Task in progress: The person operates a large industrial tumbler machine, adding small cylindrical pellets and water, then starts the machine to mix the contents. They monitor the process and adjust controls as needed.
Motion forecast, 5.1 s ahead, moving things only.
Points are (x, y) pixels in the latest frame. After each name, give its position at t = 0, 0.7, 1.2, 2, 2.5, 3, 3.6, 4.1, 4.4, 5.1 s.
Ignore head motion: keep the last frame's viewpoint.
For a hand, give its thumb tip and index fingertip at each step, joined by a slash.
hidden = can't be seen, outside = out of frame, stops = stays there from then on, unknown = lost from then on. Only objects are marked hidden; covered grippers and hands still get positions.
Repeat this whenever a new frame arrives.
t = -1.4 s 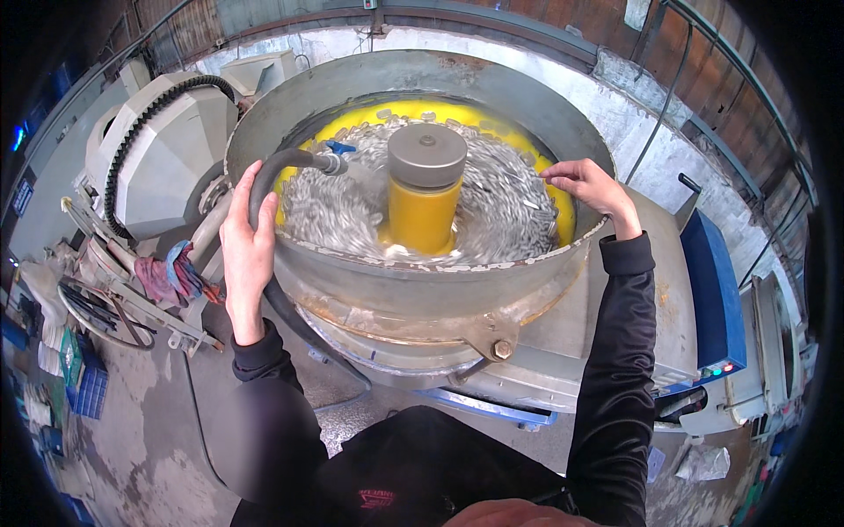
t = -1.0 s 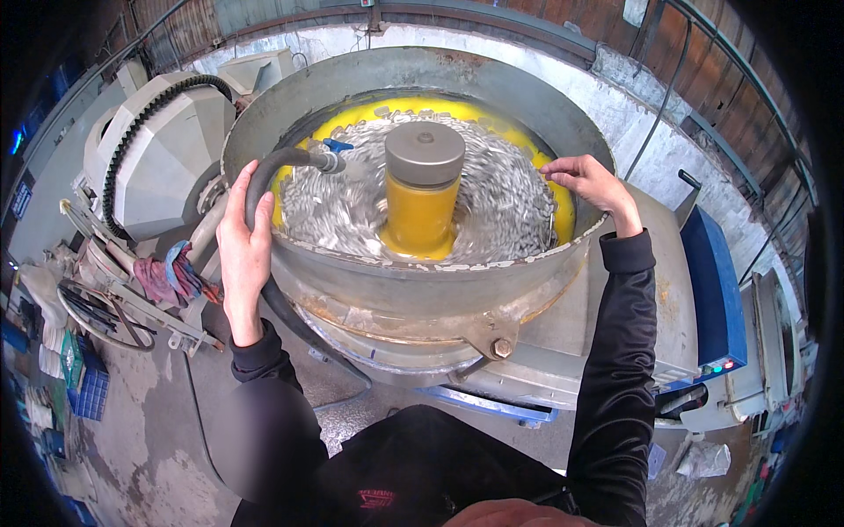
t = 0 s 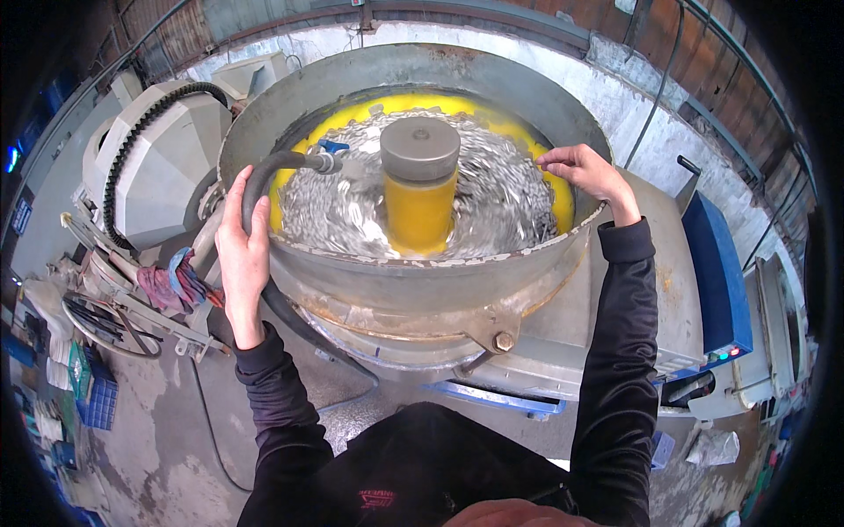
right hand: (550, 169)/(540, 163) (553, 171)/(539, 163) (557, 172)/(541, 165) (564, 174)/(544, 165) stops

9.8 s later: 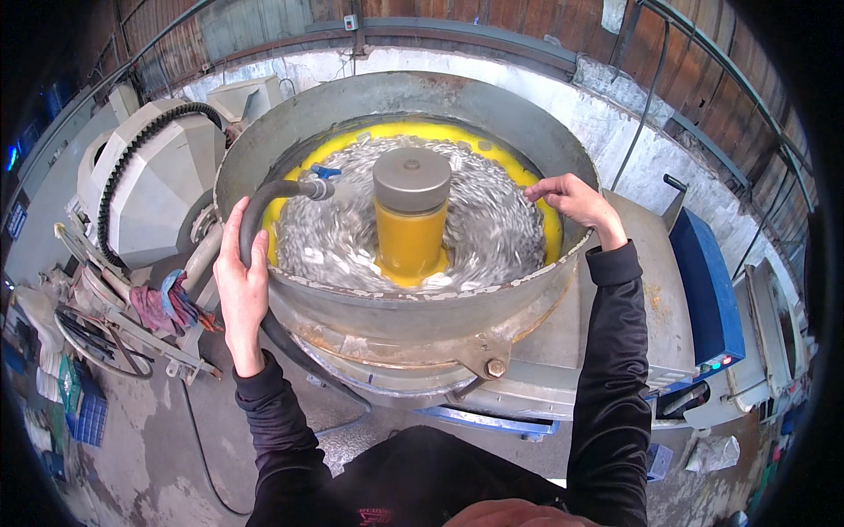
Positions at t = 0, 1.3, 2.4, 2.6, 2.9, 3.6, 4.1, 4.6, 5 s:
black rubber water hose with blue valve: (252, 216) (250, 217) (255, 208) (252, 210) (269, 192) (257, 180) (258, 170) (252, 170) (250, 169)
left hand: (259, 232)/(242, 196) (258, 238)/(242, 203) (257, 235)/(242, 204) (254, 240)/(240, 209) (251, 218)/(236, 191) (244, 200)/(233, 172) (247, 188)/(237, 163) (246, 179)/(235, 158) (233, 185)/(225, 165)
right hand: (551, 202)/(530, 196) (555, 205)/(530, 194) (554, 202)/(533, 193) (548, 200)/(532, 191) (524, 183)/(522, 178) (611, 214)/(645, 180) outside outside (505, 495)/(508, 492)

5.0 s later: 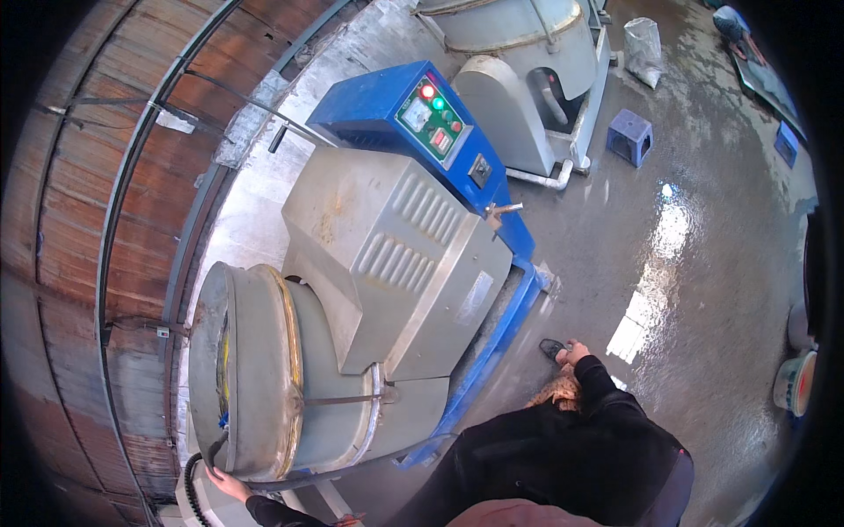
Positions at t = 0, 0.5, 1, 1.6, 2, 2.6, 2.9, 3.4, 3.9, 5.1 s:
black rubber water hose with blue valve: (210, 456) (214, 462) (219, 472) (219, 474) (218, 472) (218, 469) (219, 470) (217, 470) (217, 470) (217, 443)
left hand: (212, 467)/(205, 466) (218, 476)/(209, 475) (229, 480)/(214, 477) (230, 476)/(212, 472) (227, 472)/(211, 472) (225, 469)/(212, 470) (226, 469)/(214, 471) (224, 469)/(211, 470) (224, 470)/(214, 470) (217, 455)/(209, 461)
right hand: (567, 350)/(568, 344) (599, 318)/(599, 312) (577, 290)/(577, 291) (529, 303)/(526, 306) (371, 315)/(348, 314) (227, 313)/(219, 312) (245, 310)/(243, 308) (250, 314)/(248, 312) (249, 310)/(248, 308) (453, 136)/(460, 126)

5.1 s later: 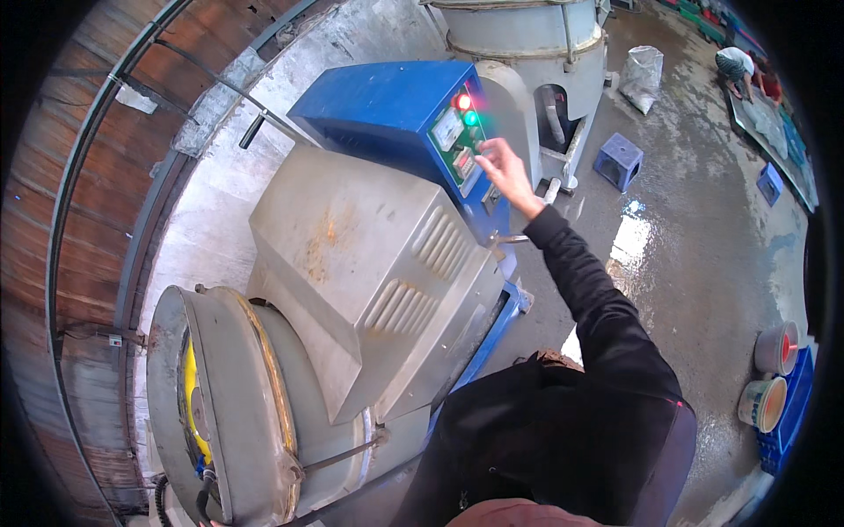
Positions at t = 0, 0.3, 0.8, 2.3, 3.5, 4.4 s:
black rubber water hose with blue valve: (202, 501) (202, 499) (202, 500) (202, 501) (212, 512) (211, 522)
left hand: (207, 516)/(198, 521) (204, 515)/(196, 518) (206, 517)/(197, 519) (209, 519)/(198, 520) (219, 517)/(205, 520) (223, 524)/(207, 526)
right hand: (482, 155)/(489, 144) (463, 152)/(471, 137) (460, 155)/(460, 142) (458, 154)/(457, 143) (529, 115)/(527, 99) (179, 357)/(151, 359)

